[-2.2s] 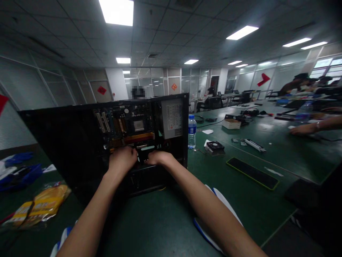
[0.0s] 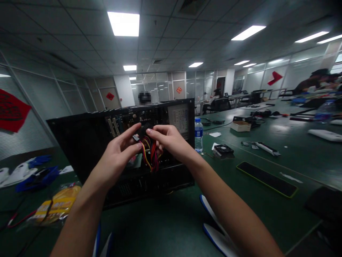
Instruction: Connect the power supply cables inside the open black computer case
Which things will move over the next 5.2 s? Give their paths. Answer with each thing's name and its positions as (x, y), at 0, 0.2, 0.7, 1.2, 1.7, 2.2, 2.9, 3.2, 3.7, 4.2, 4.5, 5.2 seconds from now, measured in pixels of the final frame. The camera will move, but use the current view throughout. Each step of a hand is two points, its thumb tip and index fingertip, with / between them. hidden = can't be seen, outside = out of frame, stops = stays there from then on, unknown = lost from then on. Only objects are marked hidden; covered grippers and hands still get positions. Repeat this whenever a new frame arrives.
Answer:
multicolored power cable bundle with connector: (150, 148) (151, 146) (148, 147) (149, 146) (146, 158) (151, 159) (151, 159) (151, 159) (150, 158) stops
left hand: (146, 144)/(140, 126) (150, 144)/(142, 127) (145, 141)/(135, 135) (149, 142)/(145, 142) (142, 151)/(142, 158) (146, 156)/(146, 163) (146, 156)/(145, 161) stops
right hand: (144, 130)/(151, 141) (148, 123)/(155, 136) (149, 126)/(154, 136) (153, 125)/(156, 134) (147, 144)/(149, 145) (153, 150)/(156, 153) (152, 151)/(155, 155) (152, 151)/(155, 155) (151, 152)/(155, 156) (150, 151)/(152, 156) stops

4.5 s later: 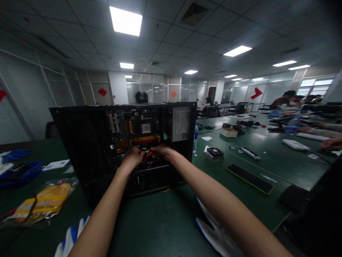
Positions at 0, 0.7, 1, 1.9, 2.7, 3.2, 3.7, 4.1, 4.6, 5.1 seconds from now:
multicolored power cable bundle with connector: (147, 156) (147, 155) (147, 154) (147, 153) (145, 152) (143, 152) (145, 151) (148, 148) (161, 142) (157, 141)
left hand: (144, 153)/(143, 158) (144, 153)/(144, 158) (144, 152)/(144, 158) (142, 153)/(142, 157) (142, 150)/(141, 155) (140, 146)/(138, 155) (142, 157)/(145, 156) (141, 140)/(146, 123) (155, 131)/(154, 128) (153, 126)/(156, 123)
right hand: (151, 150)/(151, 153) (149, 151)/(149, 154) (149, 150)/(149, 153) (147, 144)/(151, 155) (147, 155)/(150, 158) (150, 169)/(155, 168) (149, 133)/(152, 149) (140, 138)/(146, 151) (157, 125)/(156, 136) (156, 126)/(152, 138)

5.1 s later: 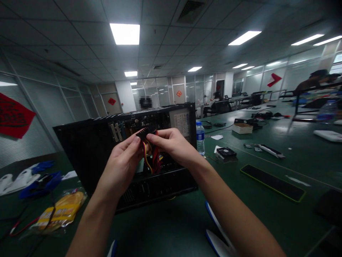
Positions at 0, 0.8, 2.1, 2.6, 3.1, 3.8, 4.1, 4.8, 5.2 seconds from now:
multicolored power cable bundle with connector: (151, 151) (157, 152) (153, 163) (151, 161) (151, 161) (150, 158) (152, 161) stops
left hand: (145, 137)/(151, 131) (157, 144)/(154, 137) (147, 159)/(147, 163) (149, 158)/(148, 163) (149, 158)/(149, 165) (152, 157)/(150, 165) stops
right hand: (147, 137)/(146, 148) (148, 132)/(150, 141) (153, 156)/(158, 160) unknown

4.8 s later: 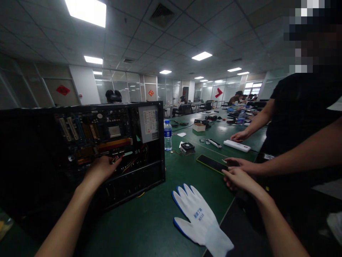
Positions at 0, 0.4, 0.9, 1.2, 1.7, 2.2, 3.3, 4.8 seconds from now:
right hand: (221, 171)/(226, 181) (218, 173)/(222, 163) (214, 171)/(218, 164) (217, 163)/(214, 164) (218, 171)/(211, 165) (217, 166)/(213, 165) (223, 178)/(224, 168) (217, 173)/(221, 165)

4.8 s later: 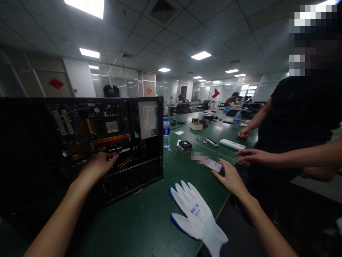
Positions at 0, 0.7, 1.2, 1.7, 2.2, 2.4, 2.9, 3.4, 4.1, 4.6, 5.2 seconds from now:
multicolored power cable bundle with connector: (120, 158) (120, 158) (120, 158) (120, 157) (120, 157) (117, 156) (110, 161) (107, 161) (114, 158) (113, 162) (116, 162)
left hand: (119, 154)/(113, 165) (120, 154)/(113, 164) (120, 154)/(113, 164) (119, 154)/(113, 164) (121, 155)/(112, 167) (121, 155)/(115, 165) (104, 154)/(104, 157) (98, 156)/(99, 162) (115, 148)/(115, 152) (107, 156)/(107, 161) (109, 156)/(109, 160)
right hand: (213, 170)/(217, 163) (214, 169)/(216, 163) (214, 170)/(215, 164) (218, 170)/(221, 177) (148, 175)/(151, 176) (123, 160)/(129, 162) (115, 159)/(118, 162) (107, 173)/(110, 173) (119, 136)/(118, 141) (118, 151)/(116, 152) (120, 154)/(120, 154)

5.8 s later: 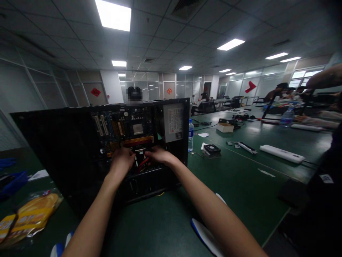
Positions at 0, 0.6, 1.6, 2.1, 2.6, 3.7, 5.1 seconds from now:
multicolored power cable bundle with connector: (141, 161) (141, 157) (140, 157) (140, 157) (140, 155) (141, 152) (129, 155)
left hand: (134, 154)/(134, 157) (136, 155)/(136, 158) (137, 155)/(137, 160) (138, 155)/(138, 161) (140, 155)/(135, 156) (142, 158)/(140, 158) (127, 147)/(131, 129)
right hand: (145, 154)/(144, 156) (145, 153)/(144, 155) (142, 152)/(142, 154) (142, 152)/(142, 153) (141, 151)/(140, 155) (138, 141)/(140, 150) (126, 146)/(130, 154)

